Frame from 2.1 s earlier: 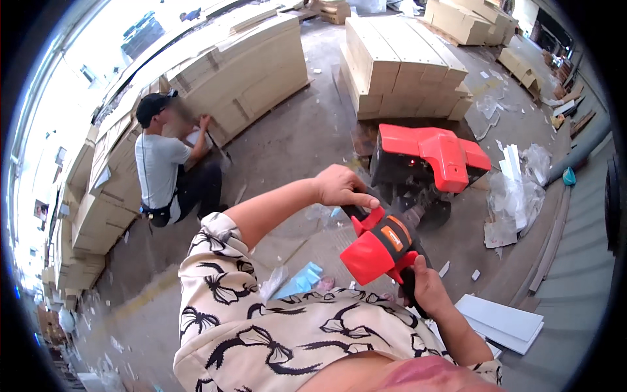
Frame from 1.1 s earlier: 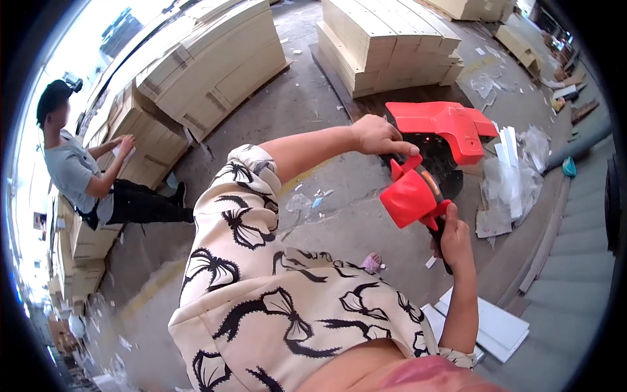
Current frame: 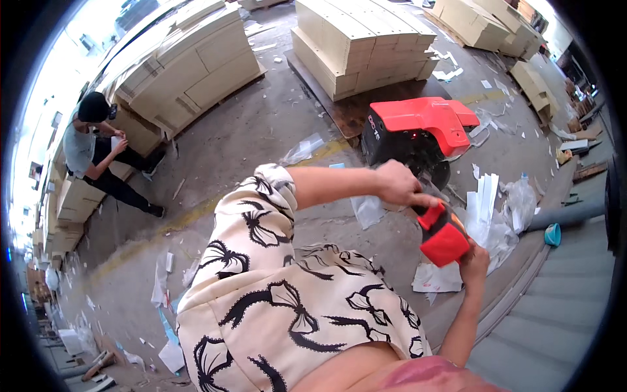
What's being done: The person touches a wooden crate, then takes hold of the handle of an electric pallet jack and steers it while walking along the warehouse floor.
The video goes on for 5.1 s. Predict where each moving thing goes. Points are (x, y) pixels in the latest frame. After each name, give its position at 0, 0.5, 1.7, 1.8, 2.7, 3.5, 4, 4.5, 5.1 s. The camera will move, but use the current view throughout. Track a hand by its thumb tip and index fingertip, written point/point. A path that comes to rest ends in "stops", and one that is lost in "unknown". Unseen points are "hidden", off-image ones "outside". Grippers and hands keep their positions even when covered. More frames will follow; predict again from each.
red and black electric pallet jack: (416, 135) (463, 128) (465, 94) (475, 95) (481, 90) (497, 92) (507, 86) stops
pallet stacked with light wooden panels: (362, 47) (427, 54) (435, 36) (451, 38) (464, 39) (491, 51) (505, 56) (500, 50) (501, 56)
left hand: (433, 206)/(407, 199) (454, 156)/(433, 157) (541, 158)/(525, 157) (543, 153)/(528, 159) (549, 131)/(535, 143) (544, 118)/(535, 132) (538, 117)/(526, 124) (539, 120)/(529, 128) (539, 128)/(529, 132)
right hand: (467, 238)/(461, 243) (486, 191)/(477, 209) (538, 156)/(536, 153) (540, 149)/(537, 147) (545, 132)/(539, 130) (536, 106)/(534, 107) (535, 103)/(527, 102) (536, 108)/(530, 106) (534, 117)/(529, 112)

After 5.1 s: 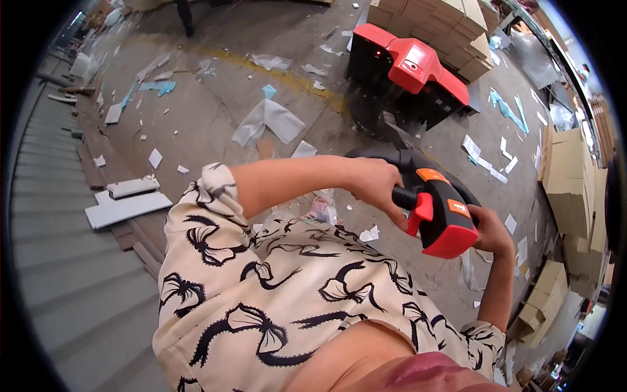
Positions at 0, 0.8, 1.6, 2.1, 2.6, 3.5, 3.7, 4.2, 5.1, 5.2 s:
red and black electric pallet jack: (405, 81) (317, 70) (271, 54) (285, 66) (266, 55) (186, 56) (185, 54) (220, 52) (355, 74) (378, 73)
pallet stacked with light wooden panels: (431, 27) (317, 1) outside outside outside outside outside outside outside outside
left hand: (401, 230)/(374, 205) (288, 219)/(292, 184) (201, 179)/(212, 151) (214, 184)/(221, 163) (177, 198)/(195, 173) (150, 97)/(161, 91) (179, 49)/(180, 55) (224, 3)/(220, 19) (329, 166)/(309, 152) (349, 189)/(324, 166)
right hand: (458, 239)/(459, 221) (363, 240)/(375, 227) (254, 229)/(273, 222) (263, 231)/(281, 231) (232, 245)/(247, 244) (144, 148)/(154, 175) (146, 104)/(147, 134) (165, 55)/(164, 87) (414, 242)/(410, 243) (419, 250)/(424, 243)

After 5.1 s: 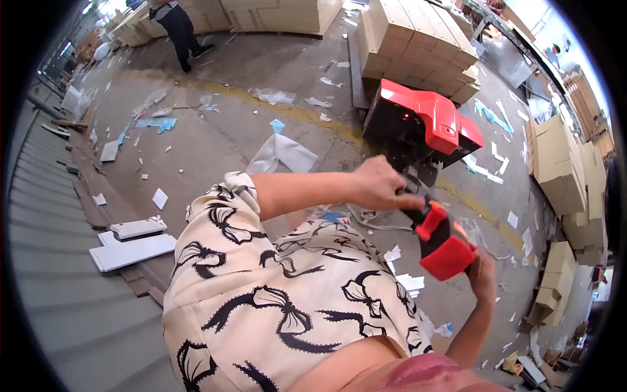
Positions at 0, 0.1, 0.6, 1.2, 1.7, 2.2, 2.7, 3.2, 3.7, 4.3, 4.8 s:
red and black electric pallet jack: (419, 127) (431, 125) (454, 93) (492, 108) (492, 109) (481, 95) (448, 64) (435, 56) (428, 53) (389, 40) (373, 55)
pallet stacked with light wooden panels: (416, 49) (430, 49) (450, 33) (498, 65) (499, 65) (488, 54) (446, 18) (428, 10) (418, 3) outside (364, 1)
left hand: (416, 206)/(388, 195) (425, 222)/(395, 205) (466, 200)/(442, 191) (508, 201)/(493, 193) (511, 191)/(489, 194) (507, 165)/(487, 159) (471, 124)/(452, 116) (464, 129)/(450, 120) (429, 120)/(420, 108) (368, 94)/(364, 87) (316, 130)/(308, 116)
right hand: (472, 251)/(462, 253) (473, 256)/(469, 252) (503, 214)/(500, 214) (534, 194)/(529, 196) (528, 191)/(525, 196) (523, 163)/(519, 161) (492, 138)/(490, 138) (489, 152)/(487, 149) (461, 143)/(464, 139) (399, 124)/(404, 123) (341, 161)/(362, 161)

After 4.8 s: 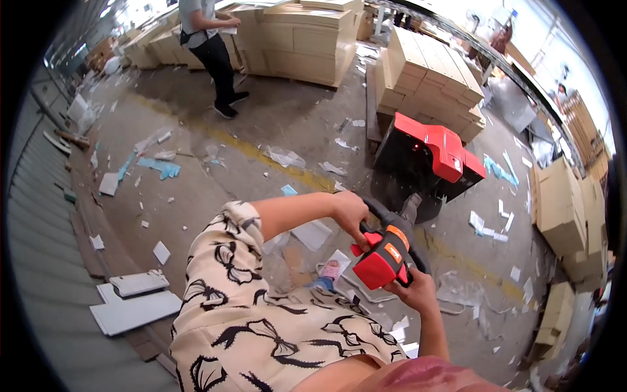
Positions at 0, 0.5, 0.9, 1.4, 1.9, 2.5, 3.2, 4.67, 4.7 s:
red and black electric pallet jack: (428, 162) (399, 178) (342, 162) (303, 164) (311, 161) (317, 164) (307, 171) (284, 188) (285, 190)
pallet stacked with light wooden panels: (427, 86) (404, 88) (342, 64) (311, 69) (325, 57) (333, 60) (322, 65) (289, 81) (289, 81)
left hand: (361, 252)/(348, 226) (295, 267)/(298, 246) (249, 276)/(260, 248) (217, 255)/(224, 223) (223, 237)/(229, 211) (224, 233)/(235, 207) (228, 229)/(236, 201) (252, 219)/(256, 202) (253, 220)/(256, 203)
right hand: (385, 286)/(402, 280) (314, 313)/(342, 306) (276, 321)/(303, 314) (234, 319)/(257, 307) (240, 308)/(257, 297) (240, 295)/(259, 305) (253, 289)/(267, 302) (280, 292)/(291, 301) (281, 292)/(292, 302)

